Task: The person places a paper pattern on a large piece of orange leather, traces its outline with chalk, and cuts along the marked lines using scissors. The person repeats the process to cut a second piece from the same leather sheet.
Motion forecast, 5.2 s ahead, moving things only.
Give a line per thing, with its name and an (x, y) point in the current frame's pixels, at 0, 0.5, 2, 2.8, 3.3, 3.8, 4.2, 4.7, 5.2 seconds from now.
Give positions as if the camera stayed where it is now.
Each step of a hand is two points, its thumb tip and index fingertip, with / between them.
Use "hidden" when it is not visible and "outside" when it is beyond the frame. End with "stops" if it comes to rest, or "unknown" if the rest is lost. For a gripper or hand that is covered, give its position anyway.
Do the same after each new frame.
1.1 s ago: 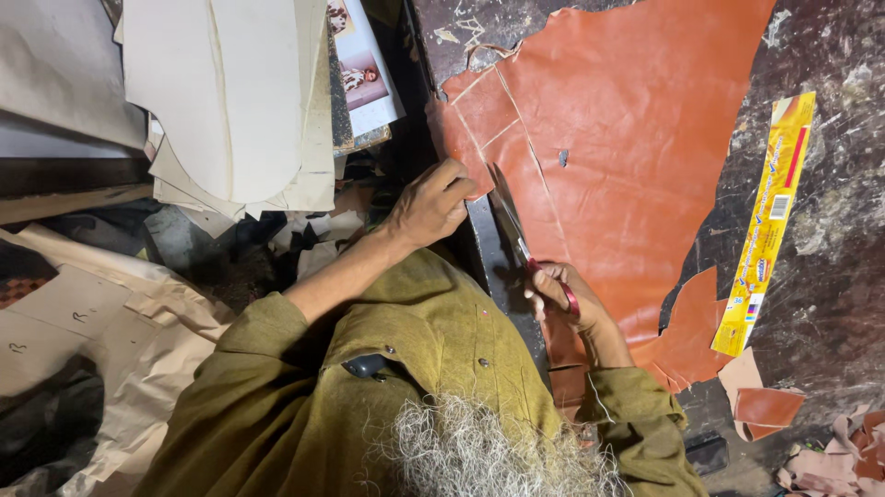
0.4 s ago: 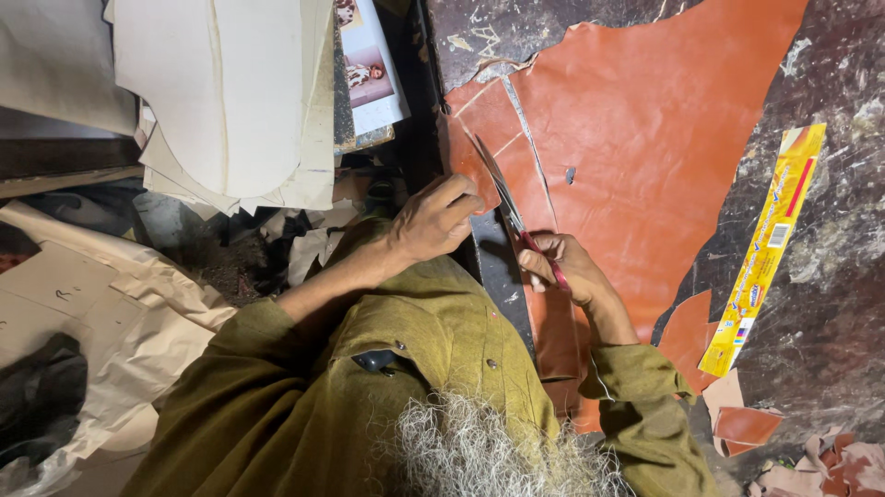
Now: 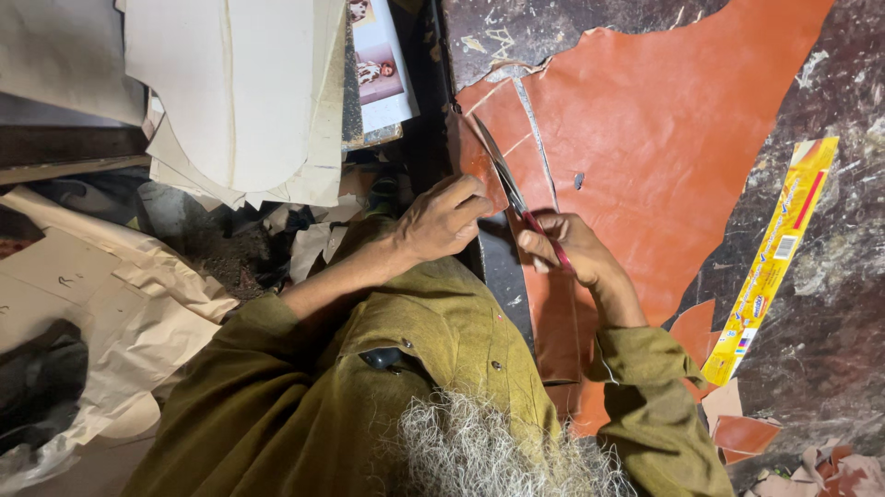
red-handled scissors: (519, 204) (506, 202) (548, 455) (545, 345) (545, 329) (559, 345) (555, 416) (609, 472) (604, 491)
long orange leather strip with chalk lines: (534, 186) (530, 177) (567, 346) (525, 277) (533, 274) (553, 242) (511, 189) (525, 208) (524, 197)
ragged orange leather offcut: (472, 159) (466, 182) (277, 90) stops
left hand: (473, 216)/(485, 211) (449, 215)/(466, 209) (575, 340)/(576, 343) (519, 273)/(548, 266) (528, 269)/(551, 261) (539, 231)/(570, 208) (484, 87)/(506, 14) (538, 85)/(586, 44) (477, 166)/(502, 147)
right hand: (520, 239)/(519, 240) (499, 233)/(508, 241) (523, 480)/(497, 448) (514, 365)/(504, 355) (509, 352)/(509, 357) (517, 357)/(514, 362) (519, 415)/(506, 421) (563, 458)/(573, 467) (695, 410)/(735, 419)

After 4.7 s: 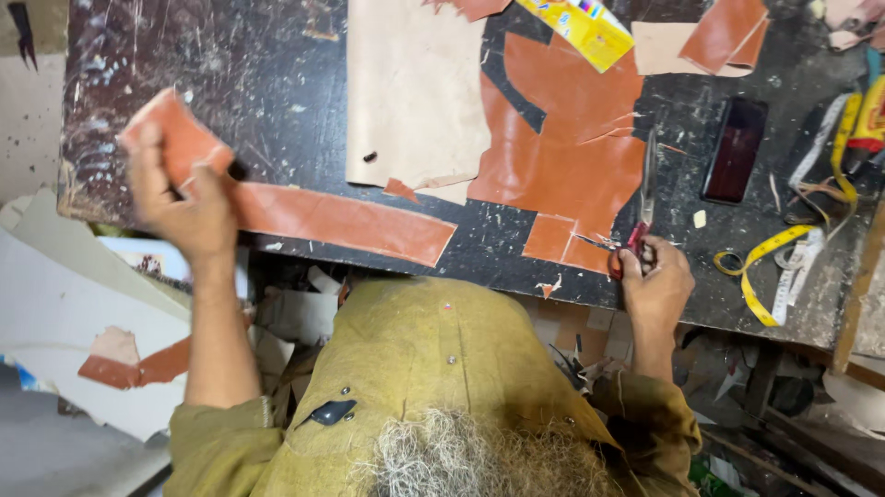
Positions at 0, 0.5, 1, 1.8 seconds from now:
red-handled scissors: (644, 218) (645, 239) stops
long orange leather strip: (725, 33) (725, 33) (562, 82) (232, 133)
left hand: (191, 169)/(152, 125) (267, 233)/(246, 211) (413, 217)/(379, 150) (98, 124)/(61, 94)
right hand: (625, 250)/(642, 243) (639, 82)/(667, 39) (485, 148)/(481, 116) (442, 219)/(444, 202)

